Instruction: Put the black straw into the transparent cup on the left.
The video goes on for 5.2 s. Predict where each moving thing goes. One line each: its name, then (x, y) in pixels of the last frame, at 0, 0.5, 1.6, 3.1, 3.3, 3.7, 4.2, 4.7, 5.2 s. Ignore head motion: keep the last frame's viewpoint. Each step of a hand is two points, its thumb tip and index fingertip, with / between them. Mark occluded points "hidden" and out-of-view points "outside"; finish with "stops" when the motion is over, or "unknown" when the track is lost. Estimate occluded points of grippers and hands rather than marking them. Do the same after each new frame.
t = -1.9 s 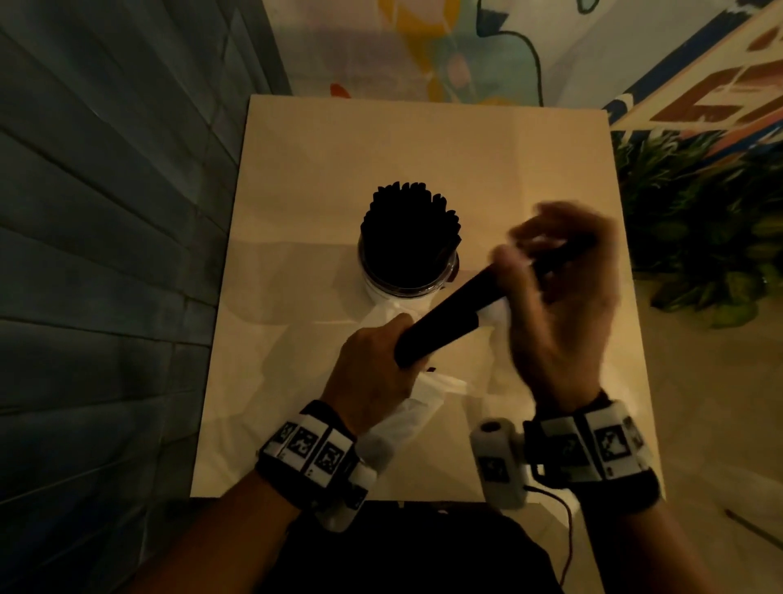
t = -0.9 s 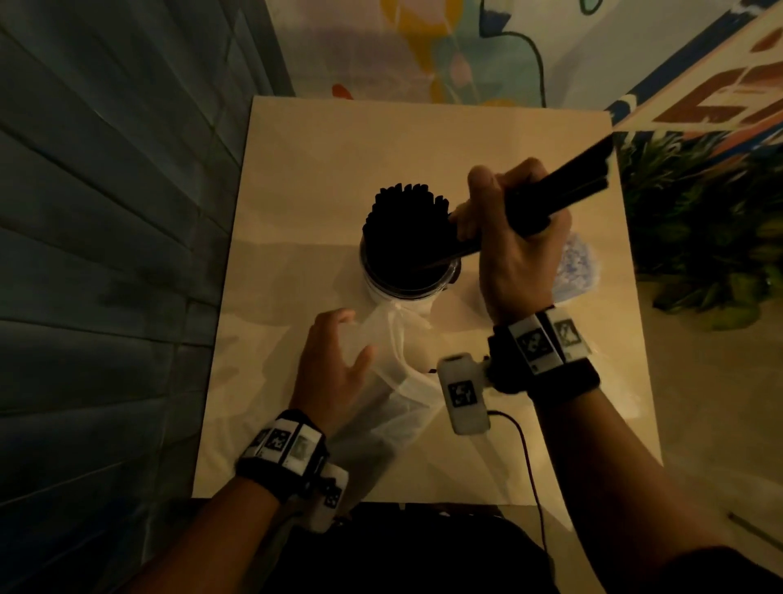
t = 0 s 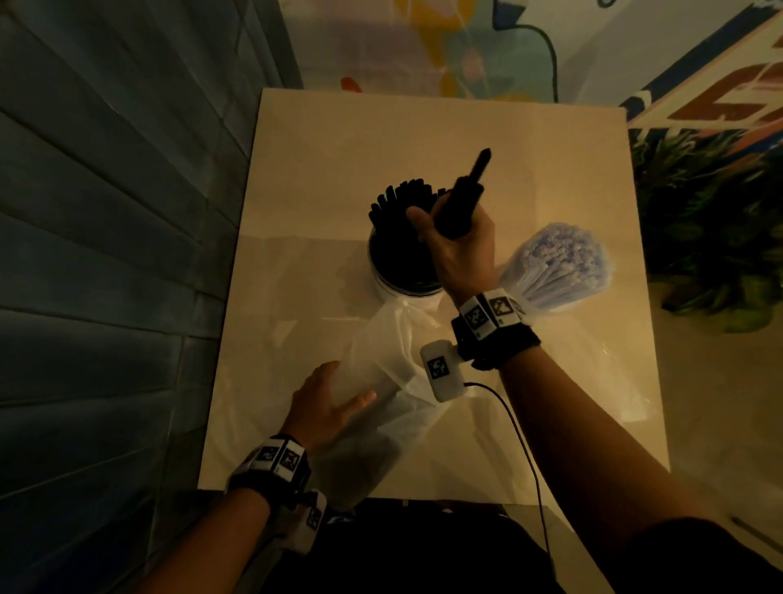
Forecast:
translucent plastic bag: (379, 398) (388, 403) (391, 388) (399, 433) (398, 424) (372, 428) (362, 415) (373, 416) (377, 422)
bunch of black straws: hidden hidden hidden (454, 379) (444, 371) (486, 338) (512, 218) (494, 192) hidden
left hand: (373, 391)/(348, 362) (390, 420)/(364, 367) (373, 398)/(372, 393) (379, 416)/(377, 395) (391, 402)/(385, 367) (377, 402)/(371, 381) (359, 387)/(355, 373) (373, 389)/(366, 376) (376, 394)/(372, 378)
right hand: (414, 210)/(433, 214) (418, 234)/(426, 200) (444, 356)/(435, 354) (442, 391)/(452, 373) (429, 389)/(426, 367) (474, 293)/(488, 302) (511, 156)/(524, 177) (460, 163)/(472, 173) (414, 200)/(431, 162)

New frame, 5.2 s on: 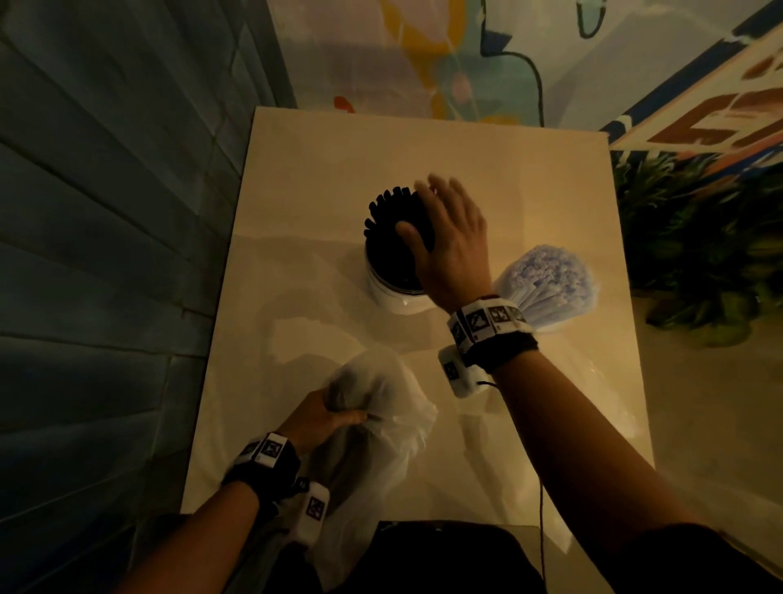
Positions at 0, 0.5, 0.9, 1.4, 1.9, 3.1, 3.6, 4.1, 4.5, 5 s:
translucent plastic bag: (367, 443) (361, 444) (358, 448) (352, 452) (357, 454) (378, 470) (372, 474) (364, 462) (360, 463) (351, 470)
transparent cup of black straws: (400, 256) (400, 256) (418, 264) (423, 297) (442, 327) stops
bunch of black straws: hidden hidden hidden hidden hidden (400, 389) (395, 387) (412, 375) (464, 360) (519, 332)
left hand: (366, 414)/(362, 396) (359, 412)/(357, 388) (357, 413)/(355, 391) (351, 419)/(354, 397) (356, 420)/(359, 395) (379, 420)/(387, 381) (359, 406)/(366, 368) (377, 381)/(381, 351) (352, 391)/(359, 366) (354, 396)/(347, 379)
right hand: (405, 222)/(421, 186) (387, 281)/(411, 223) (397, 312)/(401, 303) (420, 338)/(421, 328) (427, 393)/(412, 385) (377, 405)/(383, 388) (369, 391)/(377, 382) (363, 394)/(377, 372) (438, 337)/(434, 347) (509, 279)/(528, 287)

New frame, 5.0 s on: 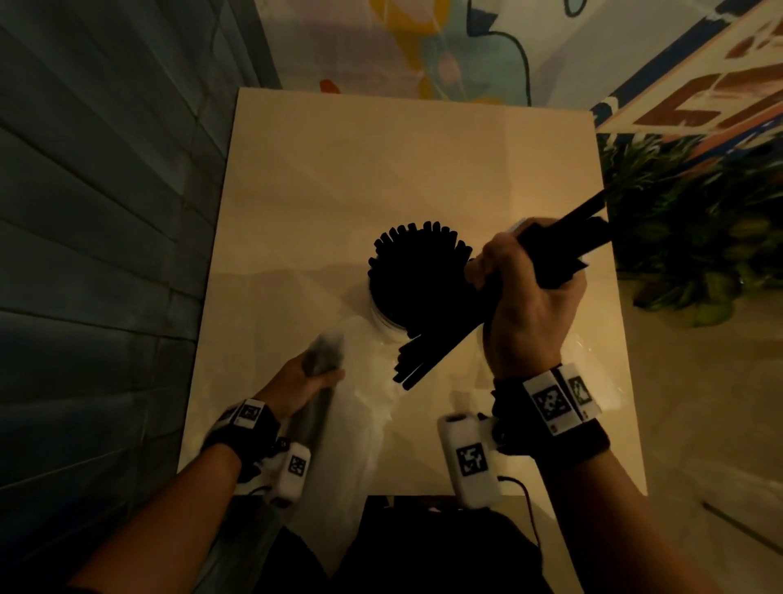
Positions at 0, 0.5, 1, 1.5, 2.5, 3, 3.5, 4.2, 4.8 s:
bunch of black straws: (502, 291) (544, 261) (482, 280) (481, 288) (544, 283) (519, 245) (609, 270) (525, 258) (446, 273)
left hand: (344, 372)/(337, 357) (307, 315)/(330, 315) (347, 322)/(387, 319) (361, 309)/(407, 318) (446, 347)/(445, 231) (443, 319)/(445, 238) (439, 286)/(455, 242) (436, 258)/(453, 242) (436, 306)/(448, 242)
right hand: (492, 241)/(509, 245) (537, 201)/(570, 209) (450, 237)/(473, 224) (440, 254)/(470, 222) (495, 265)/(505, 271) (465, 224)/(477, 225) (542, 243)/(565, 241) (470, 243)/(474, 245) (402, 270)/(416, 262)

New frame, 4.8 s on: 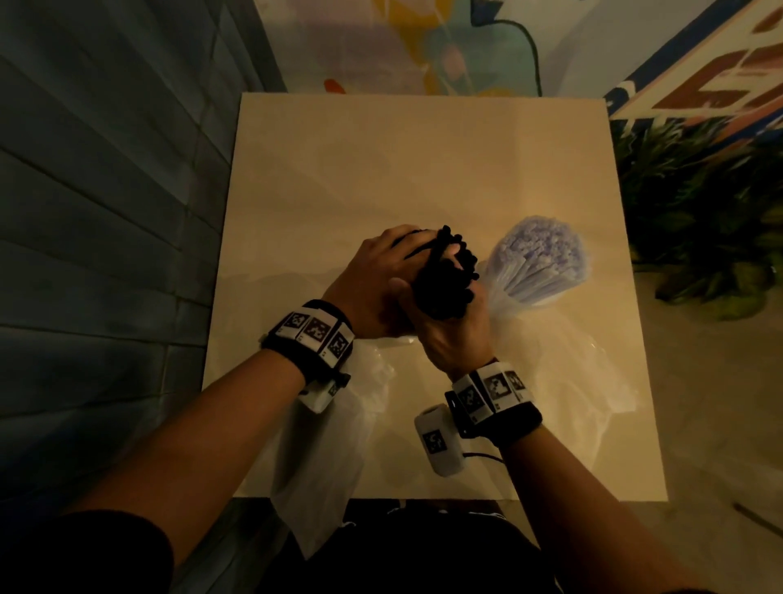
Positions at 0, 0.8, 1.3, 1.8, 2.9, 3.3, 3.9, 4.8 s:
single black straw: hidden hidden (469, 358) (469, 344) (488, 315) hidden hidden hidden
left hand: (436, 312)/(448, 245) (443, 324)/(448, 246) (443, 324)/(449, 243) (435, 341)/(426, 236) (409, 329)/(375, 240) (302, 309)/(274, 281) (326, 408)/(326, 389) (327, 400)/(327, 379)
right hand: (397, 277)/(413, 268) (426, 265)/(434, 259) (429, 302)/(428, 259) (466, 375)/(459, 347) (485, 306)/(483, 292) (431, 319)/(434, 283) (366, 388)/(359, 400) (385, 353)/(386, 371)

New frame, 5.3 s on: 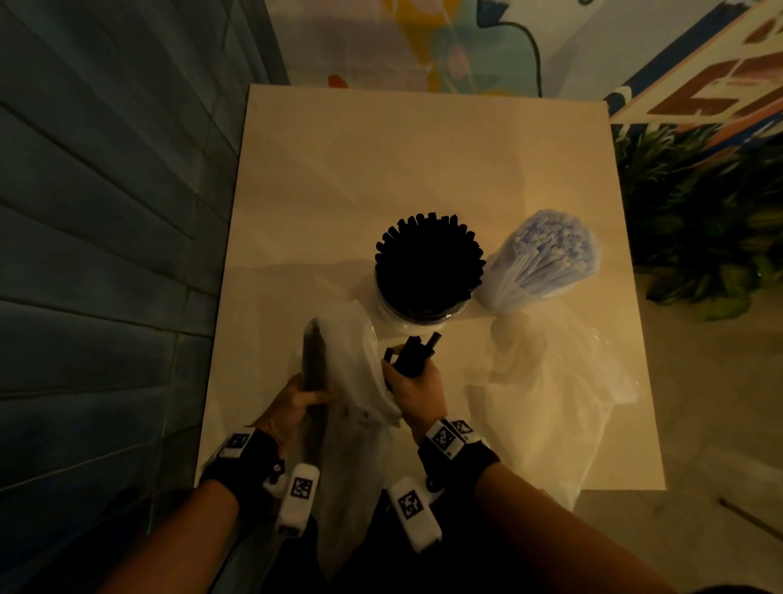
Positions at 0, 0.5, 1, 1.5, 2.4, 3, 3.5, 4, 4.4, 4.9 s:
translucent plastic bag: (347, 423) (357, 420) (351, 408) (360, 408) (360, 408) (360, 408) (360, 408) (360, 408) (353, 410) (351, 435)
bunch of black straws: (412, 359) (406, 360) (518, 319) (566, 283) (472, 256) (466, 261) hidden hidden hidden hidden
left hand: (340, 394)/(349, 377) (365, 384)/(363, 361) (339, 381)/(332, 355) (401, 312)/(353, 252) (433, 221)/(432, 229) (432, 223)/(430, 230) (431, 219)/(429, 231) (303, 308)/(302, 307) (339, 371)/(324, 366) (345, 388)/(360, 403)
right hand: (381, 359)/(390, 352) (369, 367)/(371, 377) (490, 280)/(496, 295) (542, 234)/(550, 255) (433, 245)/(451, 244) (445, 265)/(469, 232) (439, 268)/(439, 237) (442, 348)/(433, 345) (409, 362)/(391, 366) (359, 395)/(368, 403)

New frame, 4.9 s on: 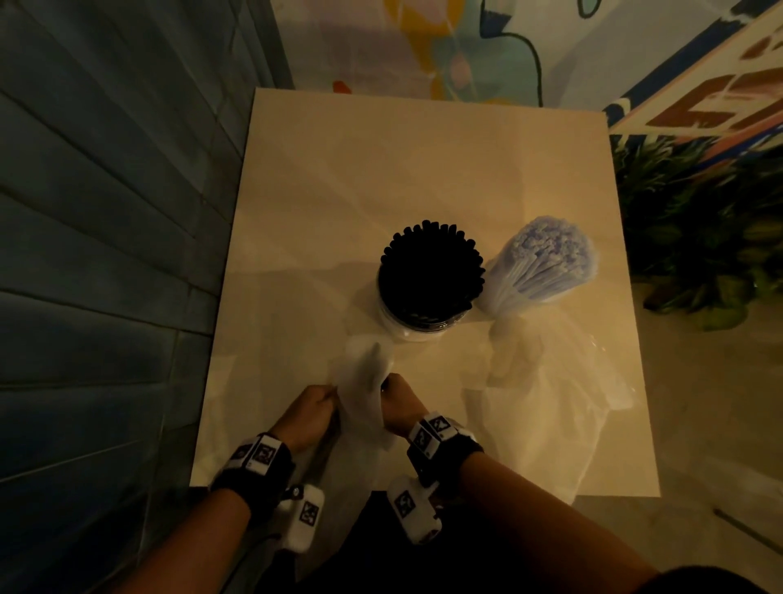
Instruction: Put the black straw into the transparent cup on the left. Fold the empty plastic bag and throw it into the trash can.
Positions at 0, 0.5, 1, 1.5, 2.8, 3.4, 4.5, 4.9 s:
translucent plastic bag: (349, 435) (339, 419) (332, 419) (332, 406) (344, 420) stops
bunch of black straws: hidden (406, 368) (405, 369) (505, 338) (489, 245) hidden hidden hidden
left hand: (343, 388)/(358, 404) (314, 361)/(320, 377) (303, 356)/(310, 369) (291, 353)/(290, 359) (449, 322)/(442, 234) (444, 316)/(400, 220) (263, 436)/(245, 427) (274, 527)/(283, 538)
right hand: (357, 396)/(366, 404) (376, 376)/(375, 393) (378, 367)/(373, 385) (498, 290)/(507, 323) (471, 215)/(486, 193) (424, 302)/(441, 248) (432, 404)/(429, 387) (400, 404)/(399, 374)

